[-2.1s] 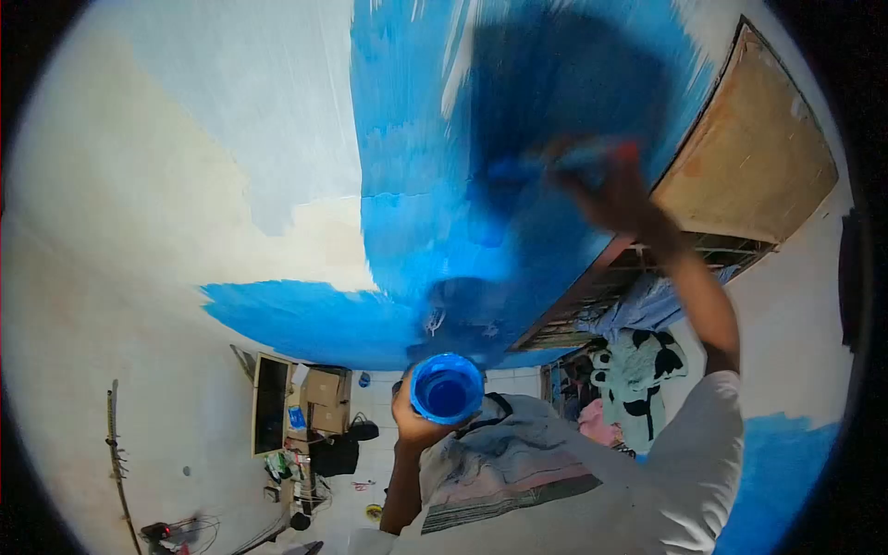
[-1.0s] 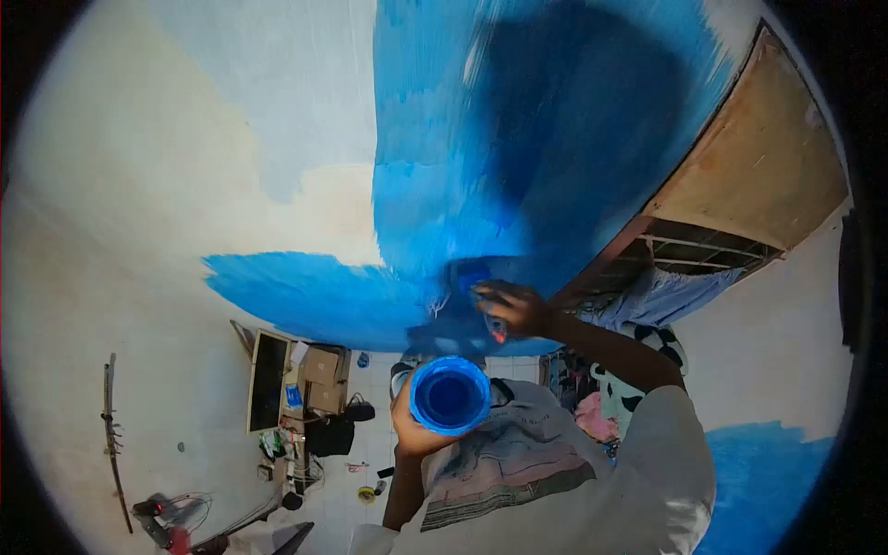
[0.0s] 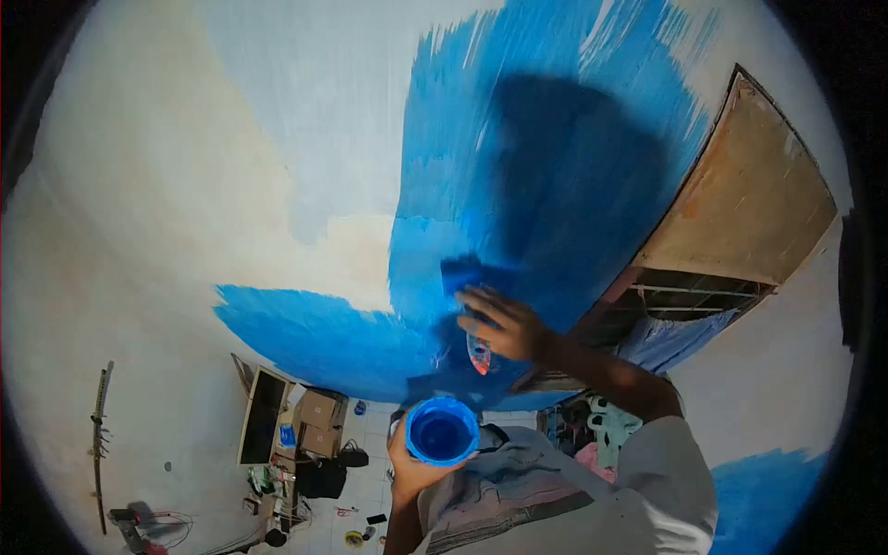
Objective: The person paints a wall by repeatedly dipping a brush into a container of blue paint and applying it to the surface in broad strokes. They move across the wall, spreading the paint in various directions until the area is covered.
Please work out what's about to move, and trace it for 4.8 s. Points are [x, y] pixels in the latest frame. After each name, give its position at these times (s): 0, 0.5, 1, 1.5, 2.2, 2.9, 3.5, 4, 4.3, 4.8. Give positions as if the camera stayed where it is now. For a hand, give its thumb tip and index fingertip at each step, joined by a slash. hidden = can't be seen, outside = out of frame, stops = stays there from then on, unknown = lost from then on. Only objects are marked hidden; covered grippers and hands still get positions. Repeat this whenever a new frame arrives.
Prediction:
blue paint container: [443, 432] [441, 422] [428, 421] [445, 411] [448, 410] [458, 406] [474, 400] [464, 390] [464, 370] [410, 361]
paintbrush with red-tipped handle: [472, 312] [495, 272] [528, 208] [590, 142] [633, 125] hidden [692, 93] [623, 170] hidden [558, 127]
left hand: [473, 452]/[433, 408] [477, 441]/[434, 400] [463, 441]/[416, 403] [477, 431]/[431, 391] [479, 427]/[436, 387] [487, 420]/[452, 377] [499, 421]/[470, 376] [500, 403]/[474, 358] [488, 392]/[463, 347] [429, 388]/[409, 338]
right hand: [474, 330]/[461, 319] outside [525, 234]/[520, 200] [595, 183]/[585, 168] [630, 158]/[629, 132] unknown

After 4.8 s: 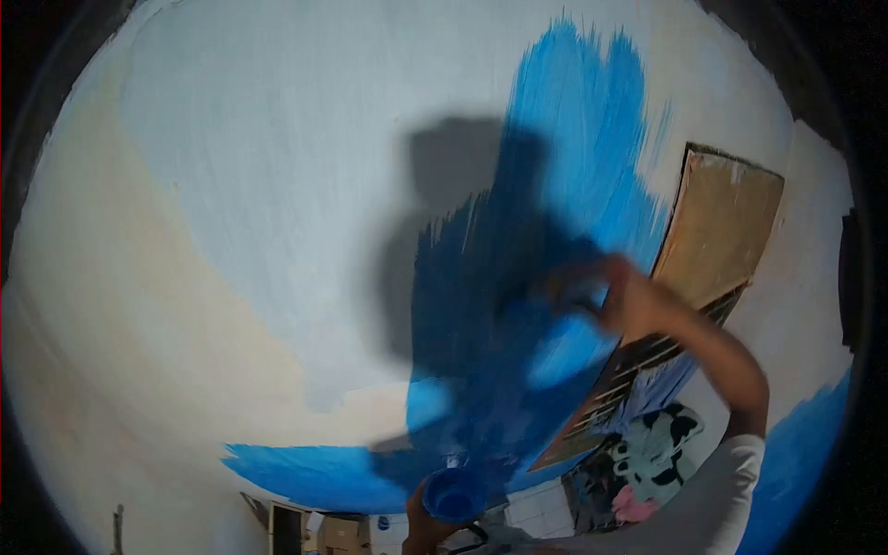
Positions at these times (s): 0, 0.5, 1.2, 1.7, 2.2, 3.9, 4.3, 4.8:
blue paint container: [455, 497] [423, 498] [394, 497] [401, 495] [418, 502] [370, 489] [368, 488] [383, 500]
paintbrush with red-tipped handle: [555, 298] [551, 191] [617, 10] [500, 377] [529, 216] [479, 328] [453, 303] [470, 357]
left hand: [479, 513]/[448, 479] [429, 508]/[415, 479] [421, 512]/[391, 480] [426, 513]/[398, 477] [431, 506]/[413, 483] [393, 502]/[372, 470] [390, 504]/[375, 474] [402, 512]/[391, 484]
right hand: [567, 312]/[550, 297] [552, 230]/[544, 218] [622, 40]/[607, 13] [516, 407]/[490, 389] [511, 230]/[506, 166] [479, 353]/[487, 331] [462, 335]/[448, 314] [479, 391]/[457, 389]

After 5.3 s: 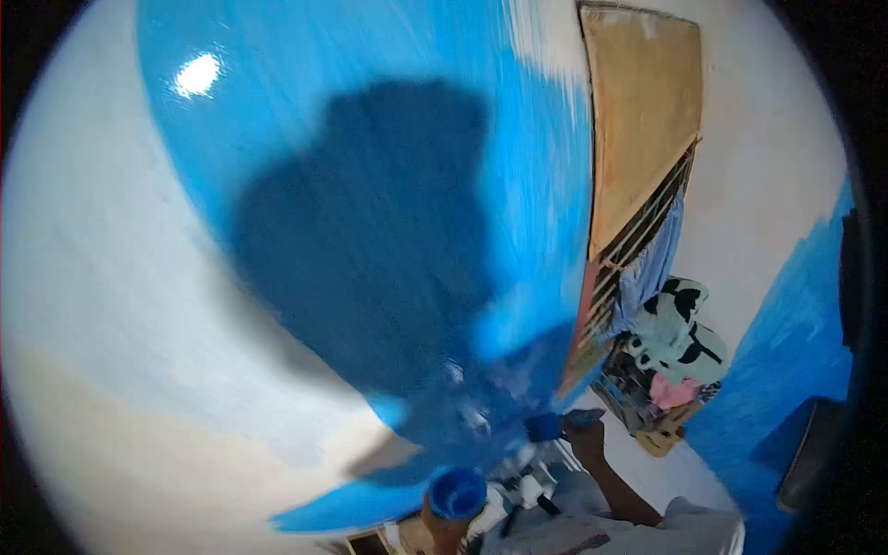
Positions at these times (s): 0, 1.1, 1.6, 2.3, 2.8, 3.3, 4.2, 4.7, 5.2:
blue paint container: [457, 494] [535, 445] [548, 447] [538, 441] [543, 433] [544, 426] [527, 453] [461, 498] [384, 542]
paintbrush with red-tipped handle: [562, 423] [570, 408] [552, 449] [571, 394] [581, 382] [583, 377] [559, 391] [499, 429] [491, 451]
left hand: [484, 501]/[454, 480] [561, 448]/[512, 434] [567, 455]/[529, 433] [563, 448]/[513, 426] [568, 443]/[520, 420] [572, 432]/[526, 411] [556, 456]/[506, 442] [487, 499]/[442, 492] [406, 536]/[373, 537]
right hand: [561, 425]/[564, 418] [560, 415]/[565, 404] [549, 456]/[538, 447] [573, 380]/[570, 376] [587, 369]/[576, 372] [596, 369]/[594, 367] [572, 384]/[565, 381] [507, 426]/[505, 415] [492, 452]/[495, 447]

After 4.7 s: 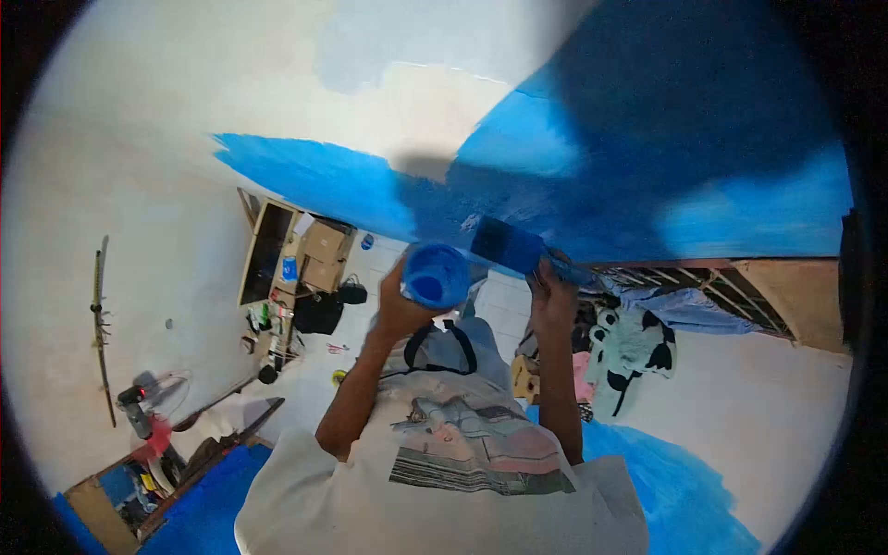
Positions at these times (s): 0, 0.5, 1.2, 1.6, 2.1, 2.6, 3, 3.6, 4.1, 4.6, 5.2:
blue paint container: [436, 276] [310, 245] [317, 239] [312, 244] [311, 243] [298, 253] [291, 263] [311, 253] [297, 279] [308, 278] [320, 281]
paintbrush with red-tipped handle: [536, 255] [467, 249] [461, 233] [440, 230] [771, 70] [431, 249] [443, 238] hidden [435, 253] [566, 198] [437, 266]
left hand: [457, 303]/[426, 250] [337, 258]/[303, 231] [341, 252]/[309, 224] [334, 255]/[300, 230] [331, 255]/[298, 229] [318, 263]/[286, 240] [313, 273]/[279, 249] [330, 262]/[297, 241] [314, 283]/[286, 268] [326, 286]/[294, 267] [340, 288]/[305, 273]
right hand: [545, 263]/[552, 251] [468, 251]/[474, 249] [460, 246]/[465, 244] [444, 251]/[430, 240] [731, 148]/[797, 159] [434, 260]/[427, 254] [443, 251]/[437, 245] unknown

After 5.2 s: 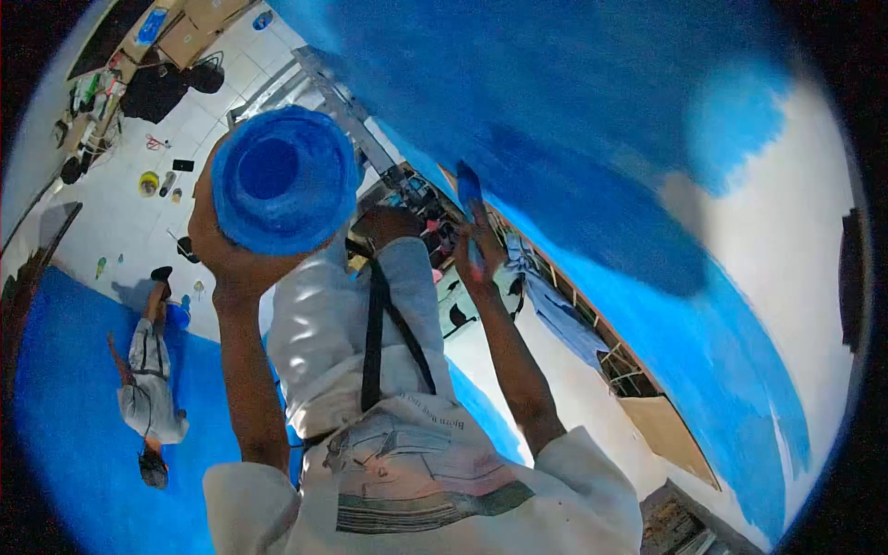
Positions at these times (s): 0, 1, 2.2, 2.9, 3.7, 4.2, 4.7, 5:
blue paint container: [283, 180] [286, 194] [306, 206] [311, 251] hidden [821, 246] [772, 281] [793, 332]
paintbrush with red-tipped handle: [472, 215] [502, 242] [455, 184] [722, 379] [731, 391] [677, 364] [625, 280] [590, 226]
left hand: [332, 224]/[243, 137] [323, 217]/[260, 167] [339, 226]/[285, 174] [404, 286]/[221, 136] unknown
right hand: [463, 223]/[461, 221] [492, 255]/[488, 247] [445, 198]/[447, 186] [688, 391]/[713, 376] [689, 409]/[717, 388] [661, 368]/[677, 357] [576, 309]/[598, 305] [548, 253]/[570, 246]

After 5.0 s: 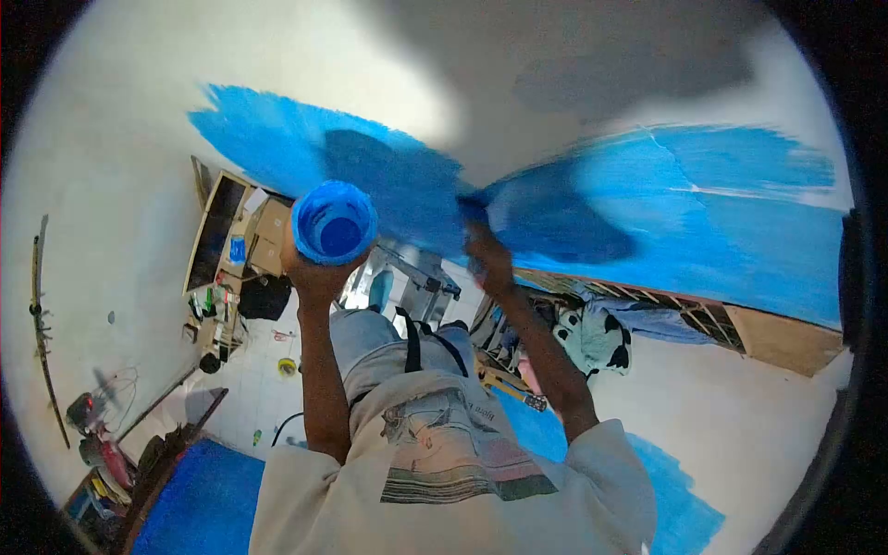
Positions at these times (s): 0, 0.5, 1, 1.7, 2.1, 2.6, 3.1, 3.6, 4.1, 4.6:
blue paint container: [334, 223] [347, 229] [391, 229] [478, 285] [515, 288] [545, 270] [559, 271] [548, 295] [562, 302] [562, 291]
paintbrush with red-tipped handle: [475, 233] [535, 222] [547, 242] [509, 298] [552, 301] [606, 301] [605, 299] [581, 331] [586, 342] [636, 331]
left hand: [372, 238]/[320, 198] [385, 248]/[334, 202] [409, 258]/[375, 196] [475, 323]/[489, 251] [503, 314]/[534, 253] [545, 310]/[553, 225] [560, 311]/[566, 234] [540, 320]/[566, 263] [551, 324]/[586, 267] [550, 316]/[580, 252]
right hand: [466, 263]/[467, 251] [507, 252]/[520, 222] [552, 243]/[563, 242] [486, 304]/[490, 285] [543, 294]/[549, 284] [624, 300]/[622, 290] [625, 304]/[615, 292] [573, 339]/[588, 315] [567, 362]/[589, 313] [645, 338]/[650, 326]

